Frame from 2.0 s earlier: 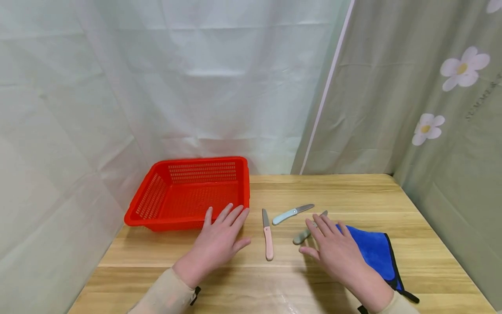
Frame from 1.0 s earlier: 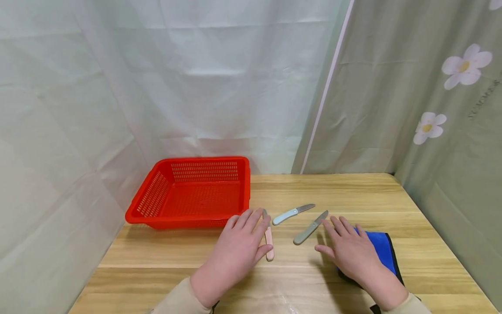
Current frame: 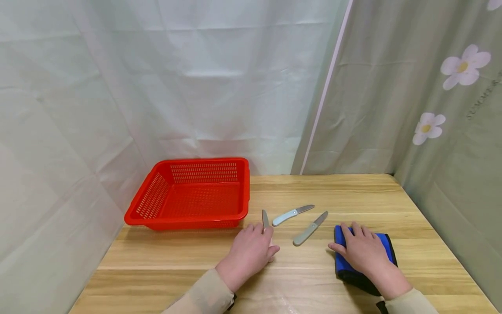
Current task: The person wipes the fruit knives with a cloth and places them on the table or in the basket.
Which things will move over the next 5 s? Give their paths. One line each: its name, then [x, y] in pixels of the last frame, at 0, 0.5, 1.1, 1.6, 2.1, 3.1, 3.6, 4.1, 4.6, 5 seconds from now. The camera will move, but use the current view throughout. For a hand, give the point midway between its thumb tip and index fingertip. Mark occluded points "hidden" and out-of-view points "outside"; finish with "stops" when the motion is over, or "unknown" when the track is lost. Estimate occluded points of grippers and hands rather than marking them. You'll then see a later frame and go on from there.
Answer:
pink-handled fruit knife: [267, 227] [267, 230] [263, 230] [263, 224] [260, 230] [257, 219] [253, 212] [254, 209] stops
blue cloth with black trim: [366, 257] [365, 255] [363, 256] [361, 258] [350, 257] [309, 229] [293, 221] [283, 214] [277, 211] [274, 212]
left hand: [265, 242] [269, 246] [261, 247] [255, 232] [251, 236] [250, 225] [247, 220] [248, 219] stops
right hand: [328, 235] [330, 237] [332, 237] [334, 238] [329, 237] [303, 211] [287, 215] [274, 214] [267, 215] [263, 216]

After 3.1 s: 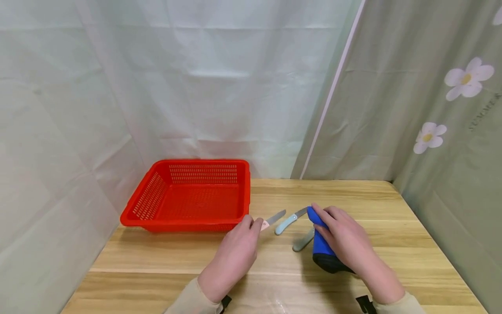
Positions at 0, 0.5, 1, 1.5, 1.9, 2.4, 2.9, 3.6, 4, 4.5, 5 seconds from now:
pink-handled fruit knife: [264, 226] [260, 221] stops
blue cloth with black trim: [327, 242] [313, 239] [301, 235] [295, 234] [291, 234] [292, 233] [298, 230] [308, 228] [299, 228] [290, 235] [292, 235]
left hand: [250, 229] [247, 224] stops
right hand: [305, 216] [289, 220] [276, 219] [269, 219] [264, 221] [266, 219] [273, 215] [284, 209] [275, 211] [264, 221] [266, 221]

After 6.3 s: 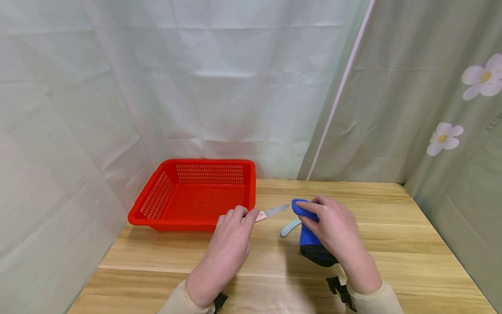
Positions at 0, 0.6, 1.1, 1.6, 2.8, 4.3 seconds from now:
blue cloth with black trim: [313, 233] [309, 233] [306, 235] [301, 237] [292, 241] [308, 233]
right hand: [289, 213] [285, 214] [281, 216] [274, 219] [264, 226] [283, 214]

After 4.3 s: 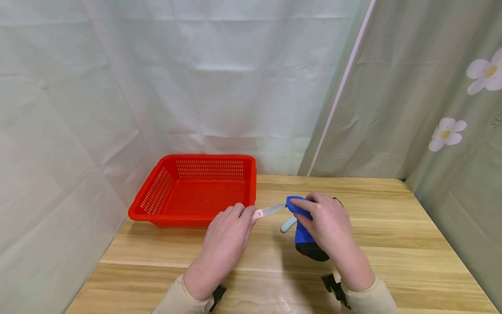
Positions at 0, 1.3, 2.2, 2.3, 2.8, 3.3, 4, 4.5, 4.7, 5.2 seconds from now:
pink-handled fruit knife: [256, 215] [259, 216] [257, 215] [257, 215] [256, 213] [253, 211] [246, 208] [231, 203] [227, 197] [227, 189]
blue cloth with black trim: [308, 229] [291, 235] [300, 231] [300, 231] [305, 229] [310, 229] [317, 232] [321, 233] [323, 233] [327, 232]
left hand: [247, 217] [249, 219] [248, 217] [247, 216] [246, 216] [243, 213] [235, 212] [219, 207] [215, 203] [215, 195]
right hand: [284, 210] [262, 222] [273, 215] [275, 214] [280, 211] [285, 209] [292, 213] [295, 215] [297, 215] [303, 213]

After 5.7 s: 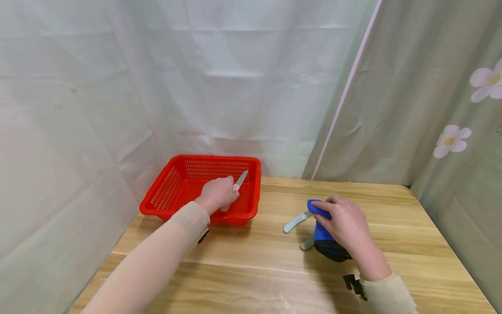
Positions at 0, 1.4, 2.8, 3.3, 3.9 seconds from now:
pink-handled fruit knife: [236, 188] [239, 194] hidden [241, 201] [241, 201]
blue cloth with black trim: [327, 231] [324, 229] [325, 236] [325, 239] [332, 242]
right hand: [305, 212] [302, 209] [303, 216] [303, 219] [309, 221]

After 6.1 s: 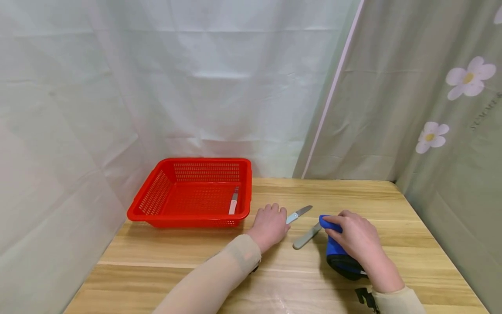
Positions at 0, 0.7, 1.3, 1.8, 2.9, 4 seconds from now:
blue cloth with black trim: [340, 248] [341, 248] [342, 248] [342, 249] [333, 247] [314, 244]
light blue-handled fruit knife: [294, 215] [296, 215] [297, 215] [294, 215] [282, 220] [264, 223]
left hand: [277, 224] [282, 223] [280, 218] [278, 218] [269, 225] [253, 232]
right hand: [316, 227] [318, 226] [319, 228] [318, 229] [309, 226] [291, 225]

